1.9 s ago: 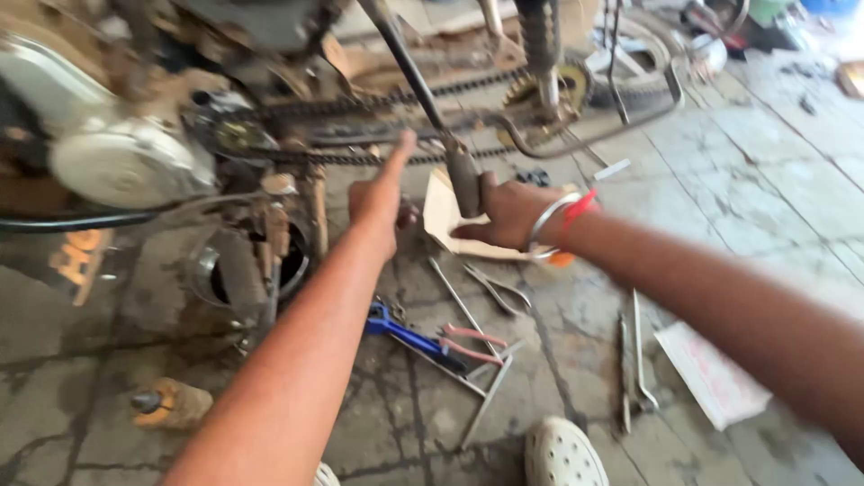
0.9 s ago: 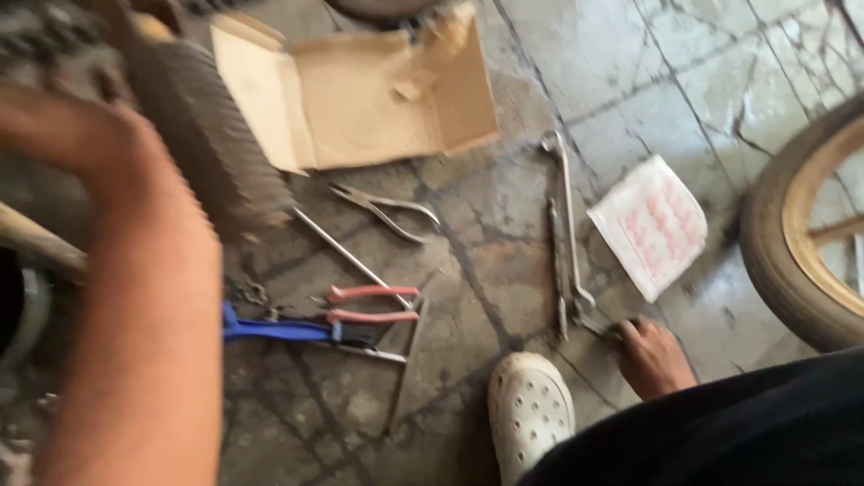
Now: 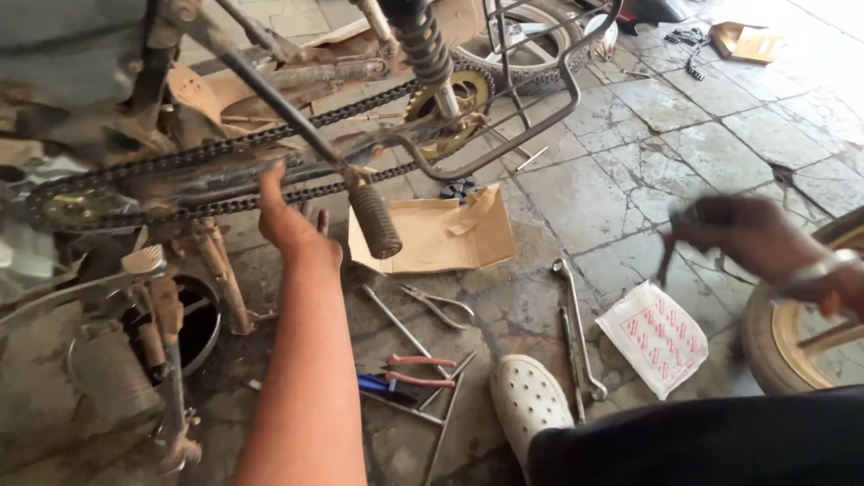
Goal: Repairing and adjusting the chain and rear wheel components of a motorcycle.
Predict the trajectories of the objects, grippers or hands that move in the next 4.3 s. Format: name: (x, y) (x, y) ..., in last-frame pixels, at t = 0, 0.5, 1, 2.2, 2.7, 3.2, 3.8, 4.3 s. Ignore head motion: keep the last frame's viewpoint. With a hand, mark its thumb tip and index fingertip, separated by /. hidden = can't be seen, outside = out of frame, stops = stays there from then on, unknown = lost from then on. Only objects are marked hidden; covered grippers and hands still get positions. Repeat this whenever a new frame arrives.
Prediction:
small open-ended spanner: (667, 254) (513, 151) (493, 132) (497, 119) (508, 248) (513, 294) stops
long offset ring spanner: (578, 328) (578, 328) (578, 328) (578, 328) (578, 328) (593, 345) (481, 221) (437, 172)
motorcycle drive chain: (263, 136) (263, 136) (324, 137) (329, 129) (330, 126) (336, 131) (328, 125) (328, 125)
left hand: (280, 166)/(284, 172) (260, 181)/(257, 183) (261, 182)/(251, 171) (257, 181)/(249, 167) (255, 187)/(265, 182) (273, 186)/(261, 175) (480, 266)/(484, 288) (397, 247)/(391, 246)
right hand: (669, 236)/(670, 236) (506, 160)/(512, 172) (483, 143)/(492, 145) (490, 136)/(497, 140) (506, 274)/(513, 284) (585, 320)/(603, 328) (495, 189)/(477, 191) (443, 174)/(424, 193)

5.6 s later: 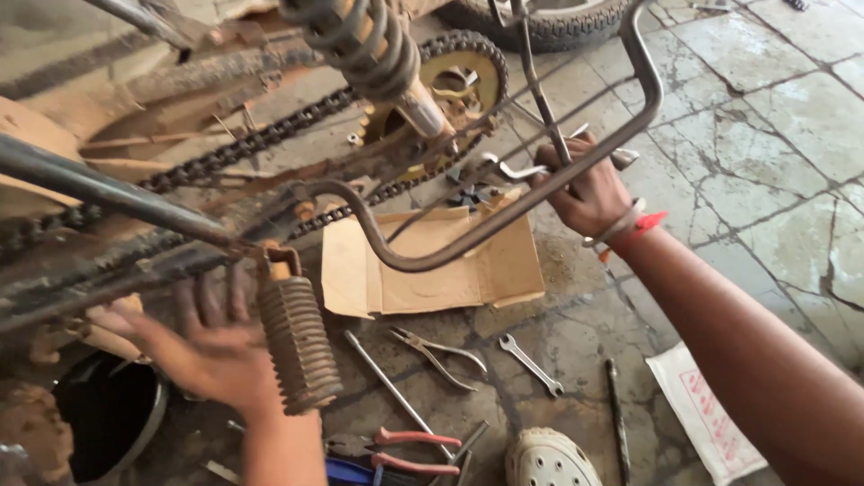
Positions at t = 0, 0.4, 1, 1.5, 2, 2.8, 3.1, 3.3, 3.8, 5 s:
small open-ended spanner: (531, 364) (531, 364) (530, 363) (530, 368) (524, 170) (536, 130) (535, 128) (526, 120) (507, 113) (511, 144)
long offset ring spanner: (556, 166) (642, 292) (640, 302) stops
motorcycle drive chain: (243, 146) (248, 147) (241, 151) (250, 152) (247, 152) (256, 159) (250, 163) (250, 158) (239, 159) (248, 157)
left hand: (112, 327)/(154, 278) (136, 245)/(164, 241) (134, 264)/(181, 237) (138, 257)/(161, 233) (130, 254)/(172, 229) (145, 257)/(165, 237) (142, 254)/(159, 231) (133, 259)/(150, 237) (132, 262)/(148, 244) (132, 255)/(145, 242)
right hand: (531, 173)/(543, 172) (599, 293)/(620, 301) (549, 374)/(553, 366) (542, 388)/(551, 367) (504, 192)/(502, 180) (551, 162)/(549, 152) (544, 143)/(538, 146) (525, 133)/(529, 139) (503, 134)/(500, 137) (513, 153)/(506, 167)

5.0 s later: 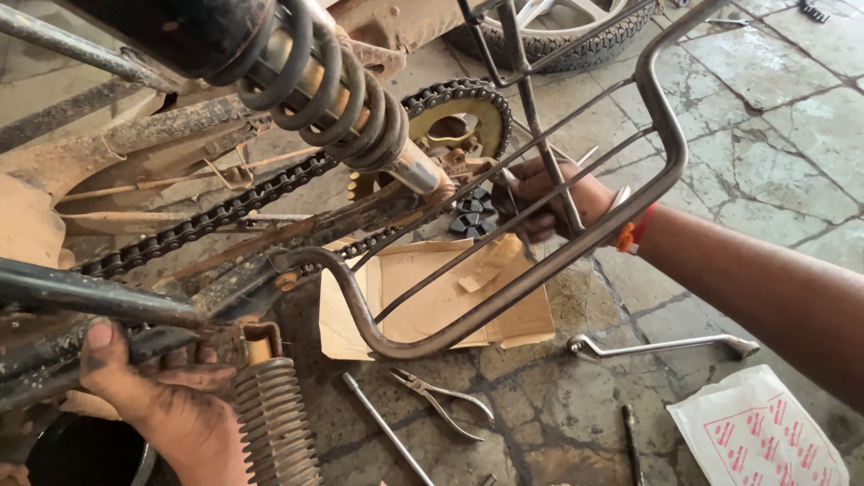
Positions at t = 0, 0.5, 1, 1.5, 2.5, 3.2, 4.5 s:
small open-ended spanner: (513, 197) (516, 177) (511, 149) (527, 201) (520, 209) (507, 151) (507, 149)
right hand: (515, 189)/(508, 204) (528, 181)/(512, 174) (520, 162)/(506, 149) (527, 182)/(521, 204) (517, 188)/(522, 196) (512, 160)/(511, 162) (517, 155)/(507, 161)

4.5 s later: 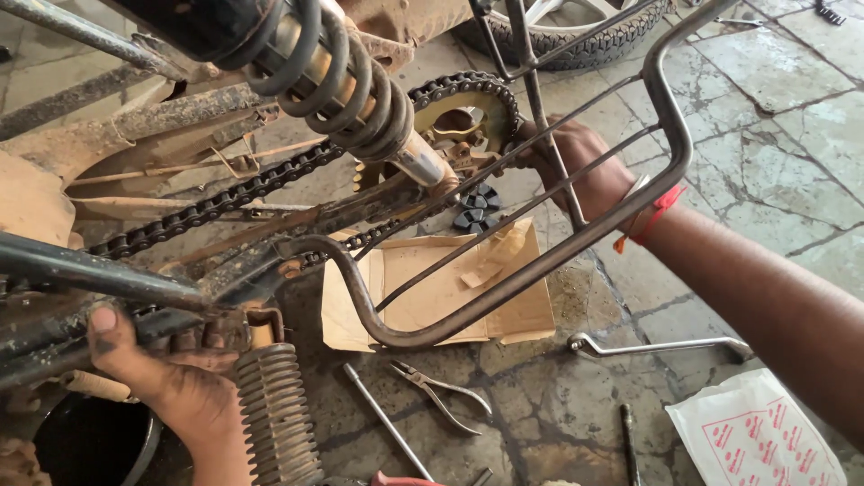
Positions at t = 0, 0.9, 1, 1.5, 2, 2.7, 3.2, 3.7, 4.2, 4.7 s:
small open-ended spanner: (521, 146) (507, 177) (508, 175) (511, 191) (514, 207) (507, 184) (506, 182) (517, 189) (506, 176) (517, 190)
left hand: (104, 317)/(126, 287) (97, 319)/(118, 287) (92, 322)/(117, 286) (92, 318)/(125, 281) (91, 314)/(115, 283) (88, 318)/(107, 280) (99, 315)/(121, 275) (106, 314)/(151, 296) (100, 317)/(126, 284) (105, 313)/(132, 281)
right hand: (531, 151)/(521, 157) (516, 185)/(510, 193) (516, 194)/(498, 192) (513, 187)/(501, 179) (503, 193)/(507, 209) (498, 198)/(507, 196) (490, 183)/(494, 183) (508, 193)/(507, 197) (493, 180)/(501, 181) (512, 195)/(514, 193)

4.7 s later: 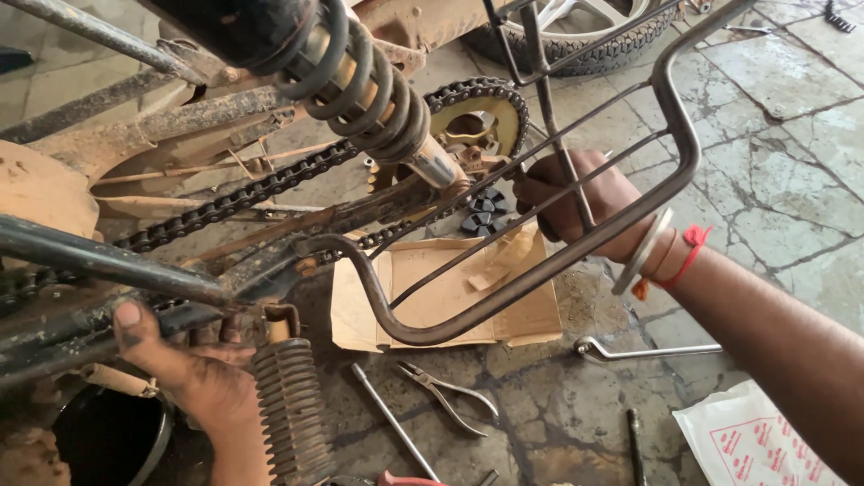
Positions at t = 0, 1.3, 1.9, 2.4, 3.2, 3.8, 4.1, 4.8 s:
small open-ended spanner: (532, 200) (524, 212) (530, 209) (532, 209) (522, 206) (522, 197) (524, 198) (513, 187)
left hand: (131, 313)/(155, 282) (124, 318)/(150, 283) (124, 316)/(150, 284) (120, 313)/(144, 282) (126, 320)/(145, 293) (122, 312)/(140, 285) stops
right hand: (528, 204)/(529, 203) (514, 193)/(529, 200) (519, 196)/(529, 199) (524, 202)/(534, 201) (507, 190)/(516, 203) (512, 186)/(525, 196) (513, 188)/(519, 202) (498, 189)/(506, 196)

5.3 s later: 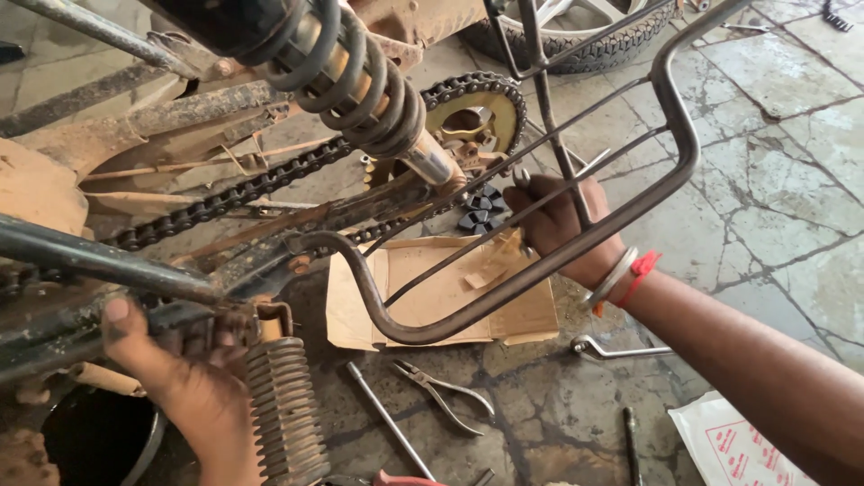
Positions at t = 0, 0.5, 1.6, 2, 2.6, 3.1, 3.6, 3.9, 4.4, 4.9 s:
small open-ended spanner: (524, 205) (514, 183) (514, 196) (533, 206) (518, 190) (536, 216) (514, 201) (531, 195) (525, 205) (520, 198)
left hand: (108, 304)/(148, 284) (124, 302)/(142, 270) (123, 301)/(141, 276) (125, 303)/(150, 281) (131, 299)/(150, 278) (130, 297)/(188, 295) (124, 308)/(141, 286) (123, 308)/(139, 284) (137, 302)/(168, 281) (132, 303)/(152, 282)
right hand: (511, 195)/(528, 208) (497, 183)/(506, 192) (499, 183)/(509, 195) (525, 203)/(536, 217) (512, 186)/(521, 197) (526, 206)/(537, 211) (503, 190)/(516, 201) (525, 184)/(537, 203) (514, 190)/(523, 206) (510, 188)/(515, 196)

